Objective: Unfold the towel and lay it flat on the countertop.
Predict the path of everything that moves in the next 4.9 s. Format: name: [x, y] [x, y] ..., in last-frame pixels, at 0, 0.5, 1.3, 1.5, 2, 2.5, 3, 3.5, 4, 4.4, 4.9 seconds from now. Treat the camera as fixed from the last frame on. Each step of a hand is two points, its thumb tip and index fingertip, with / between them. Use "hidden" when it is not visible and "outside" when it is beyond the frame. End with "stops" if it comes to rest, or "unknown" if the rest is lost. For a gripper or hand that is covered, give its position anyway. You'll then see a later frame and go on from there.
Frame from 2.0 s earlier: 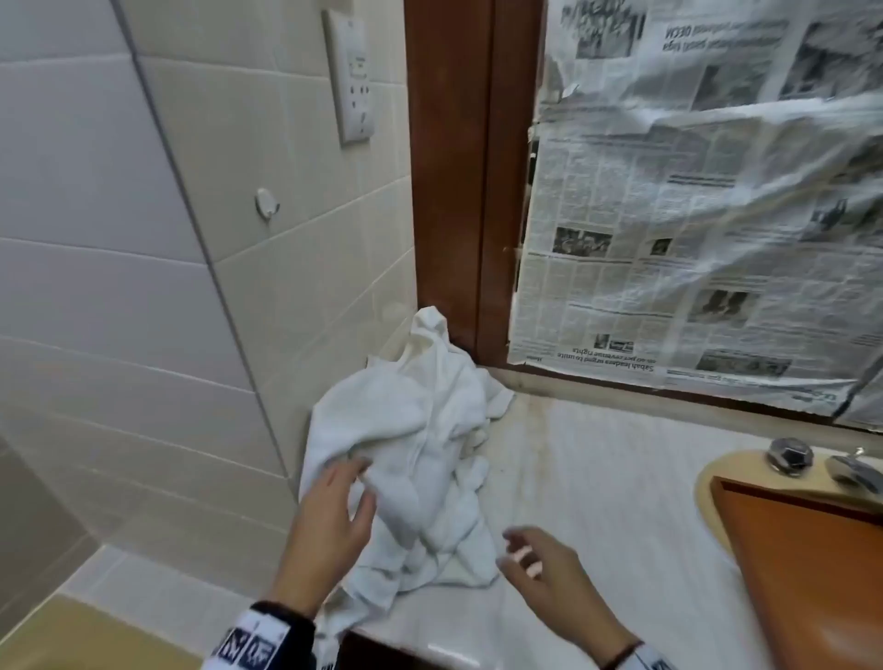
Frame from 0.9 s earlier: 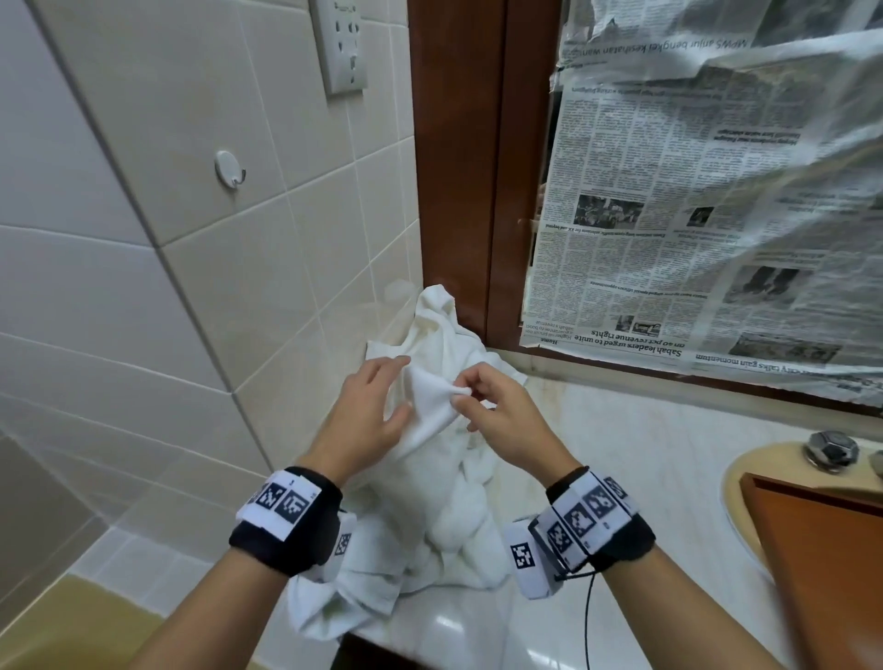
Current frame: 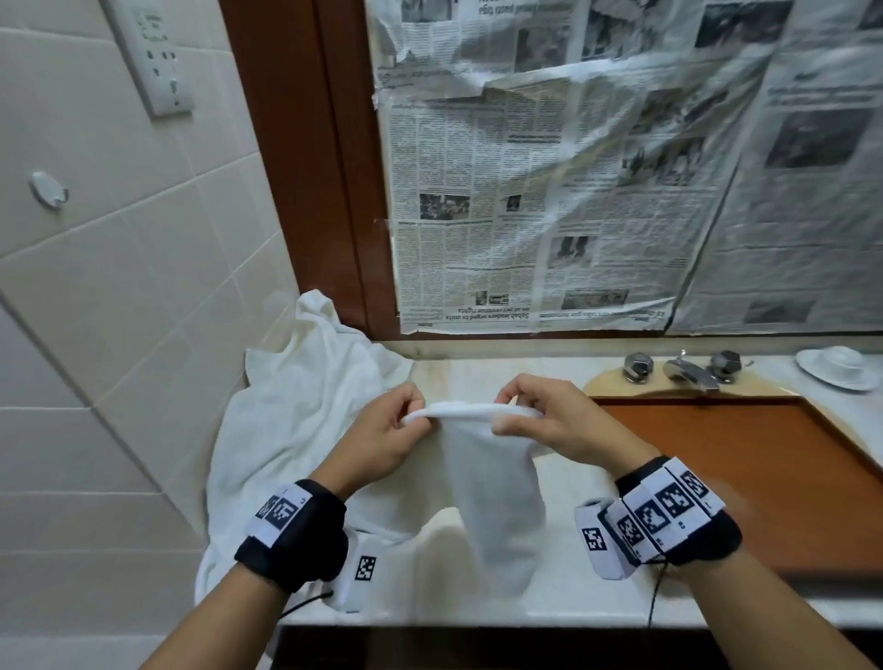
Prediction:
white hand towel: [469, 483] [521, 518] [535, 543] [512, 543] [456, 537] [439, 529] [499, 547] [540, 653] [548, 623] [547, 595] [519, 553]
left hand: [427, 421]/[409, 425] [492, 471]/[478, 433] [514, 435]/[511, 437] [483, 418]/[484, 430] [416, 431]/[402, 450] [350, 436]/[334, 466] [422, 508]/[415, 532] [481, 560]/[473, 578] [420, 472]/[429, 477] [400, 416]/[406, 419] [383, 395]/[386, 401]
right hand: [495, 426]/[500, 413] [572, 419]/[580, 433] [518, 429]/[551, 448] [496, 442]/[533, 453] [503, 502]/[512, 503] [557, 454]/[558, 465] [597, 453]/[594, 465] [596, 496]/[596, 509] [649, 494]/[644, 505] [666, 419]/[656, 420] [640, 382]/[643, 388]

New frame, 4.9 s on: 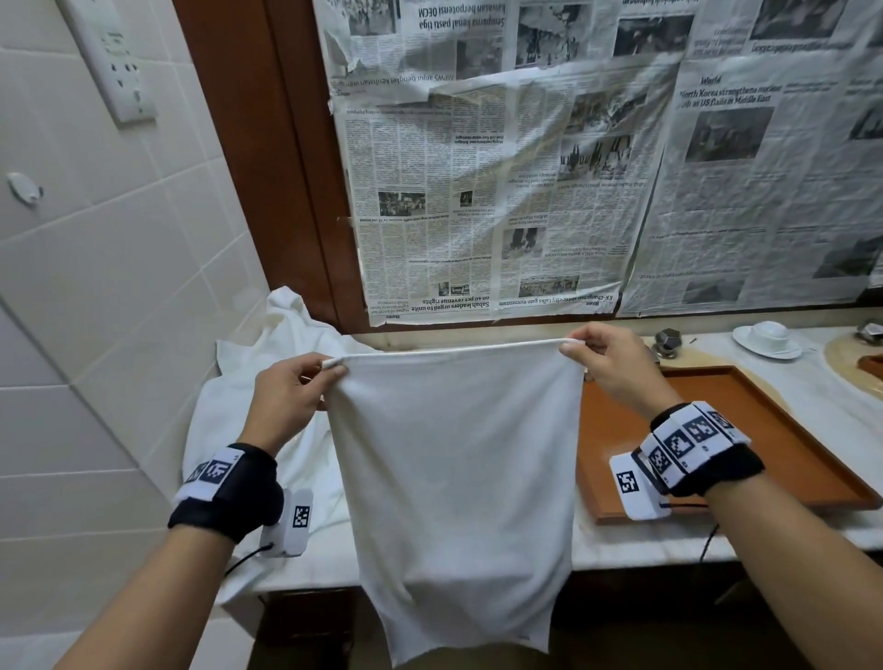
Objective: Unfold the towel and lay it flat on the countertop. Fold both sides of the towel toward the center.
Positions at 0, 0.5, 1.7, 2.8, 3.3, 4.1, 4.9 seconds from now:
white hand towel: [458, 490] [450, 479] [462, 454] [453, 466] stops
left hand: [339, 365]/[342, 371] [343, 356]/[346, 357] [393, 349]/[393, 353] [430, 394]/[424, 384] [437, 391]/[429, 383] [429, 374]/[424, 362] [489, 361]/[494, 354]
right hand: [563, 344]/[566, 349] [538, 333]/[537, 337] [505, 335]/[501, 337] [461, 397]/[465, 381] [456, 391]/[461, 379] [465, 373]/[471, 361] [520, 428]/[520, 409]

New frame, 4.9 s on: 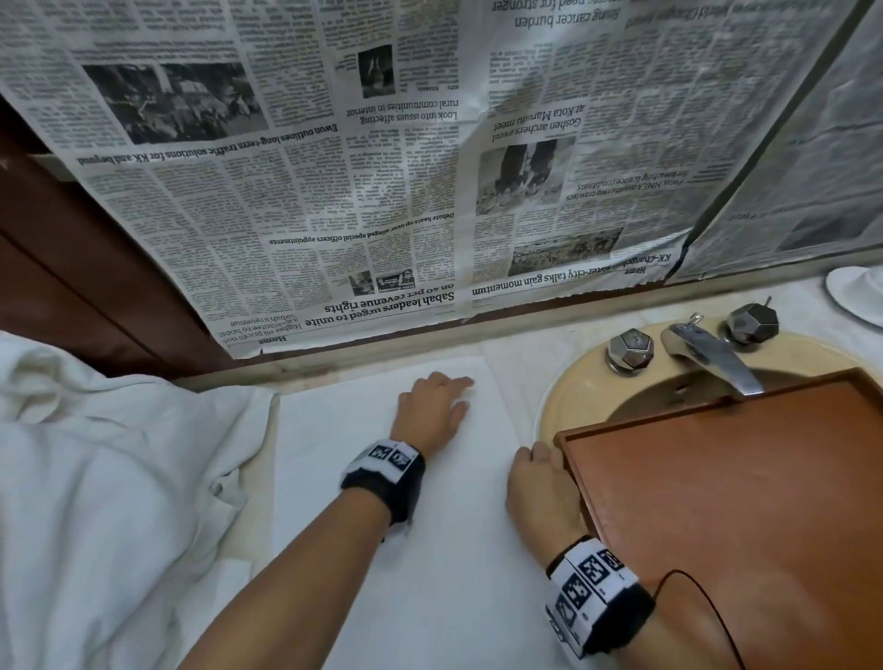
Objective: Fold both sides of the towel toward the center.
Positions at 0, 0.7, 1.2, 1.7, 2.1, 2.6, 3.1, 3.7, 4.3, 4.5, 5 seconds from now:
white hand towel: [421, 539] [423, 539] [422, 543] [431, 551] [379, 558] [393, 549] [392, 555] [430, 539] [426, 559] [427, 555] [421, 584]
left hand: [463, 401]/[469, 379] [487, 405]/[492, 405] [492, 404]/[487, 400] [456, 401]/[454, 401] [322, 427]/[320, 422] [300, 433]/[304, 434] [309, 476]/[307, 451] [349, 479]/[346, 458] [358, 513]/[345, 506] [355, 514]/[349, 512] [333, 525]/[334, 535]
right hand: [529, 538]/[527, 506] [521, 462]/[528, 451] [536, 484]/[536, 495] [505, 488]/[510, 500] [347, 517]/[344, 523] [315, 542]/[315, 544] [383, 513]/[402, 464] [433, 481]/[448, 430] [423, 612]/[432, 620] [405, 635]/[420, 629] outside

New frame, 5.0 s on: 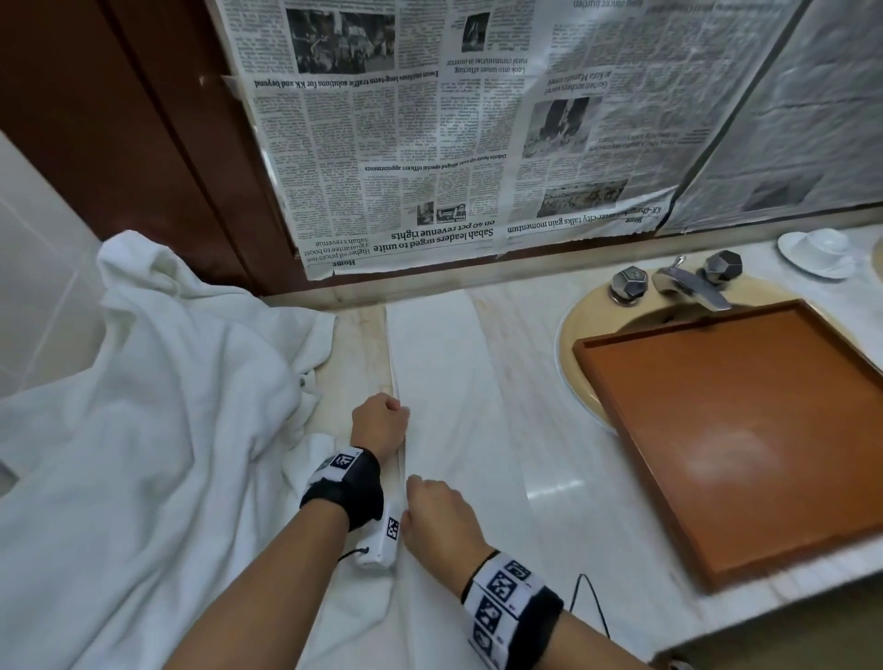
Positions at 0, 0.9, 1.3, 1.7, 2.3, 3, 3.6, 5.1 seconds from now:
white hand towel: [459, 477] [455, 486] [478, 475] [492, 485] [483, 474] [491, 485] [483, 495] [479, 468]
left hand: [401, 407]/[402, 416] [414, 432]/[402, 397] [429, 397]/[412, 368] [444, 454]/[423, 418] [432, 409]/[408, 378] [448, 451]/[453, 431] [420, 472]/[429, 467] [475, 537]/[446, 482]
right hand: [417, 506]/[414, 503] [475, 480]/[487, 431] [488, 432]/[499, 386] [505, 460]/[502, 416] [486, 422]/[489, 377] [560, 487]/[552, 468] [506, 579]/[512, 567] [503, 531]/[503, 478]

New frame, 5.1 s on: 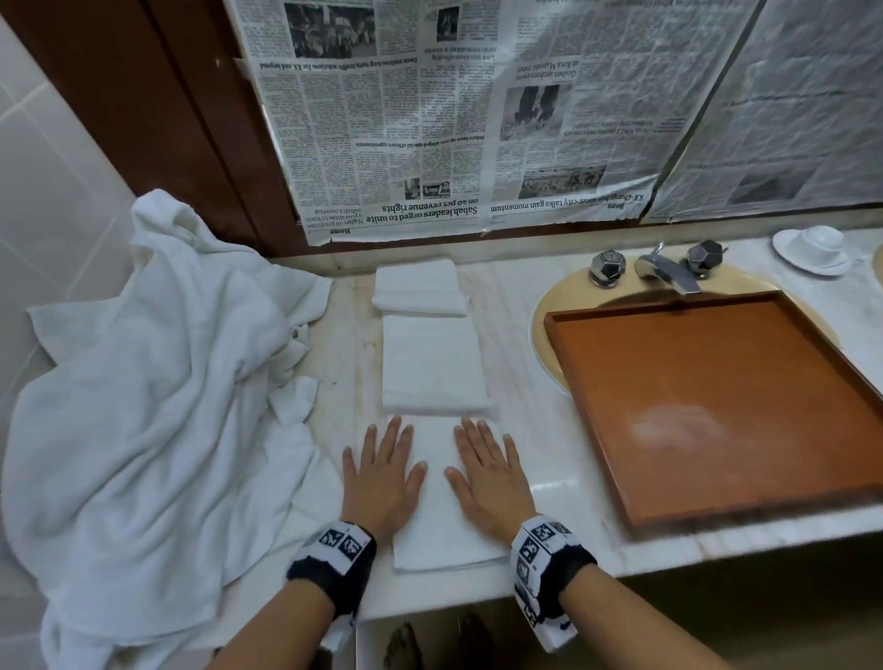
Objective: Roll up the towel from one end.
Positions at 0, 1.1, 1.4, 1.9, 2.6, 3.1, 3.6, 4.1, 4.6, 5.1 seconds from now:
left hand: [421, 464]/[408, 424] [442, 571]/[436, 567] [414, 544]/[413, 547] [438, 600]/[429, 570] [422, 527]/[421, 526] [429, 528]/[425, 515] [443, 562]/[436, 530] [425, 514]/[422, 511] [441, 540]/[438, 514] [448, 534]/[426, 521]
right hand: [451, 467]/[460, 425] [494, 534]/[493, 534] [481, 548]/[484, 534] [506, 594]/[501, 577] [489, 557]/[489, 542] [493, 516]/[480, 508] [483, 520]/[479, 503] [481, 543]/[487, 524] [489, 534]/[481, 516] [474, 526]/[478, 512]

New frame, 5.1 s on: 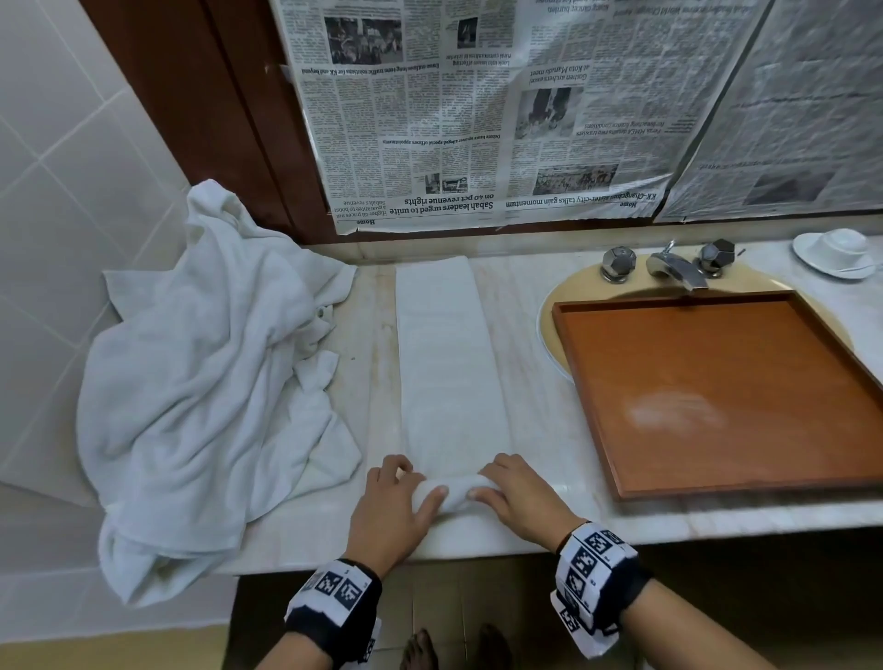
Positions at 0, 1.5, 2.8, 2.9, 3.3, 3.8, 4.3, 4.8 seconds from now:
left hand: [445, 489]/[428, 482] [430, 489]/[424, 467] [438, 483]/[430, 460] [431, 468]/[425, 459] [447, 494]/[435, 462] [448, 486]/[427, 449] [437, 482]/[429, 459] [447, 490]/[439, 452]
right hand: [470, 487]/[477, 478] [488, 482]/[485, 464] [494, 479]/[481, 452] [491, 500]/[481, 462] [480, 468]/[484, 469] [482, 475]/[481, 457] [491, 495]/[488, 469] [487, 467]/[491, 466]

